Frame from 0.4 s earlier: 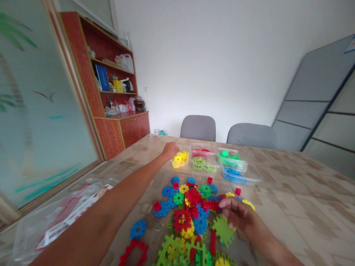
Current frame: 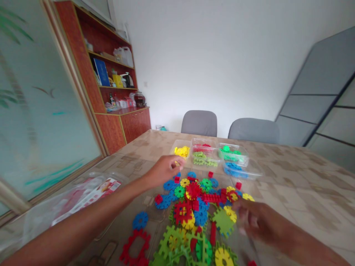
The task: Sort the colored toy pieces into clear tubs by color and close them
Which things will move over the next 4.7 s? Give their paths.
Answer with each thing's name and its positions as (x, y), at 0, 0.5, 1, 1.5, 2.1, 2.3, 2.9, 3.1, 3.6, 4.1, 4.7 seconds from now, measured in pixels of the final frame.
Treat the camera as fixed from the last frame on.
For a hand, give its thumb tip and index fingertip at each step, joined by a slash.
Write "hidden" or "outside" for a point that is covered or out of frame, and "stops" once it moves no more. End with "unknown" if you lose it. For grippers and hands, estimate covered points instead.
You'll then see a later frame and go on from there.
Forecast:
lime green square frame: hidden hidden hidden (223, 240) (225, 241) (221, 224) (209, 221) (210, 223) (201, 219) (208, 214) (207, 224)
left hand: (183, 168)/(187, 166) outside/(207, 239) (170, 217)/(181, 200) (173, 251)/(186, 224) outside/(182, 243) (170, 264)/(182, 238) (165, 257)/(181, 228) (165, 255)/(183, 226) (166, 252)/(184, 224) (163, 256)/(182, 226) (167, 254)/(184, 223)
right hand: (242, 230)/(234, 216) (239, 247)/(220, 227) (230, 262)/(211, 227) (229, 217)/(226, 225) (232, 251)/(220, 241) (223, 221)/(223, 230) (208, 234)/(199, 205) (213, 240)/(200, 203) (208, 231)/(192, 199) (210, 223)/(199, 206) (212, 231)/(198, 216)

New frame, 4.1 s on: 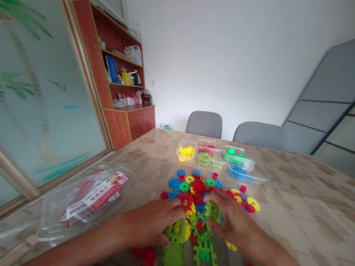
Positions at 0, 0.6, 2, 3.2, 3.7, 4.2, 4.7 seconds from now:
lime green square frame: (213, 214) (211, 224) (217, 228) (216, 227) (198, 220) (200, 220) (222, 164)
lime green square frame: (176, 230) (177, 230) (178, 230) (185, 221) (193, 219) (195, 218) (219, 163)
left hand: (169, 250)/(187, 223) (172, 248)/(190, 220) (173, 249)/(191, 220) (180, 241)/(197, 204) (186, 211)/(195, 195) (184, 205)/(192, 194) (183, 200)/(190, 195)
right hand: (215, 223)/(204, 205) (216, 231)/(203, 215) (224, 246)/(204, 213) (219, 243)/(205, 214) (201, 236)/(192, 206) (199, 240)/(191, 208) (219, 169)/(217, 162)

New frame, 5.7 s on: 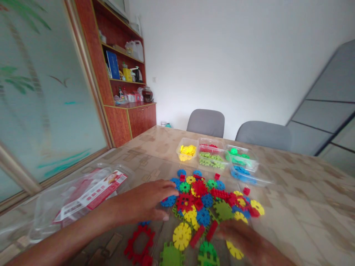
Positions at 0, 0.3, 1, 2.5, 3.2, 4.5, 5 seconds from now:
lime green square frame: (209, 259) (214, 250) (224, 237) (231, 252) (237, 260) (231, 255) (200, 189)
lime green square frame: hidden hidden hidden hidden (223, 213) (227, 209) (229, 222)
left hand: (170, 219)/(181, 196) outside/(174, 223) (181, 226)/(196, 199) (182, 219)/(195, 193) outside/(243, 236) (229, 265)/(245, 238) (198, 200)/(209, 179)

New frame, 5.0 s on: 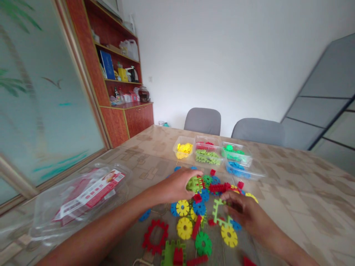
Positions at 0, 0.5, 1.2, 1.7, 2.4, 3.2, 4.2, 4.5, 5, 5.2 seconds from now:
lime green square frame: (195, 184) (191, 187) (191, 188) (191, 188) (191, 187) (190, 188) (194, 160) (198, 148) hidden hidden
lime green solid square tile: (174, 254) (174, 254) (174, 254) (182, 261) (181, 260) (181, 262) (213, 148) hidden hidden hidden
lime green square frame: (222, 213) (196, 249) (215, 232) (209, 239) (200, 251) hidden (215, 149) hidden hidden hidden
left hand: (193, 194)/(204, 175) (188, 195)/(201, 182) (189, 196)/(201, 182) (189, 196)/(201, 182) (190, 197)/(202, 182) (187, 199)/(199, 175) (192, 168)/(198, 156) (194, 155)/(200, 145) (206, 150)/(208, 148) (208, 155)/(209, 154)
right hand: (221, 207)/(223, 211) (204, 243)/(194, 244) (210, 228)/(203, 231) (195, 259)/(187, 254) (207, 261)/(193, 251) (178, 257)/(182, 253) (216, 153)/(212, 147) (225, 158)/(221, 159) (236, 181)/(233, 185) (235, 181)/(232, 185)

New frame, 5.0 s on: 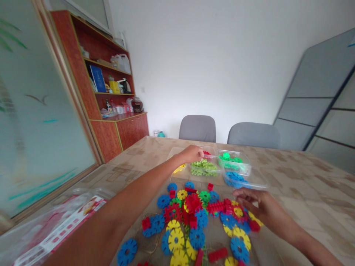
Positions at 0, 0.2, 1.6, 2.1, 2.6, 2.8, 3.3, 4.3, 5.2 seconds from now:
lime green triangle frame: hidden hidden (196, 200) (193, 204) (205, 218) (206, 218) (206, 218) (220, 218) (214, 213)
left hand: (202, 162)/(203, 159) (204, 167)/(205, 165) (173, 224)/(182, 206) (174, 206)/(183, 194) (181, 202)/(187, 196) (181, 206)/(189, 197) (189, 222)/(196, 213) (176, 226)/(185, 226) (176, 223)/(184, 214)
right hand: (237, 199)/(234, 202) (235, 198)/(233, 203) (215, 221)/(207, 221) (203, 211)/(194, 201) (213, 208)/(210, 215) (230, 197)/(224, 195) (226, 213)/(220, 217) (223, 209)/(222, 216) (217, 215)/(214, 213)

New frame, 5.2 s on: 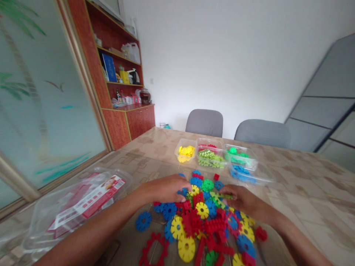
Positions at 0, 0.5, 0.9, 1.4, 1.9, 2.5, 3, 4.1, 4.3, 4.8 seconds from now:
lime green triangle frame: (220, 198) (220, 199) (225, 202) (224, 196) (223, 198) (225, 193) (209, 205) (206, 215) (205, 215) (210, 217)
lime green toothed piece: hidden hidden hidden (191, 194) (191, 193) (205, 210) (202, 214) (200, 219) (200, 219) (204, 221)
small yellow flower disc: (194, 191) (194, 191) (194, 189) (186, 182) (193, 181) stops
left hand: (185, 202)/(192, 196) (187, 201)/(195, 189) (191, 196)/(195, 191) (186, 190)/(189, 182) (189, 204)/(192, 191) (204, 211)/(204, 207) (193, 183)/(194, 184) (189, 183)/(191, 184) (188, 183)/(190, 185) (186, 181)/(188, 184)
right hand: (223, 199)/(219, 199) (225, 199)/(221, 200) (223, 209)/(220, 205) (226, 194)/(224, 199) (230, 199)/(223, 199) (227, 190)/(224, 191) (207, 209)/(203, 206) (201, 204)/(204, 212) (201, 218)/(202, 216) (204, 216)/(206, 213)

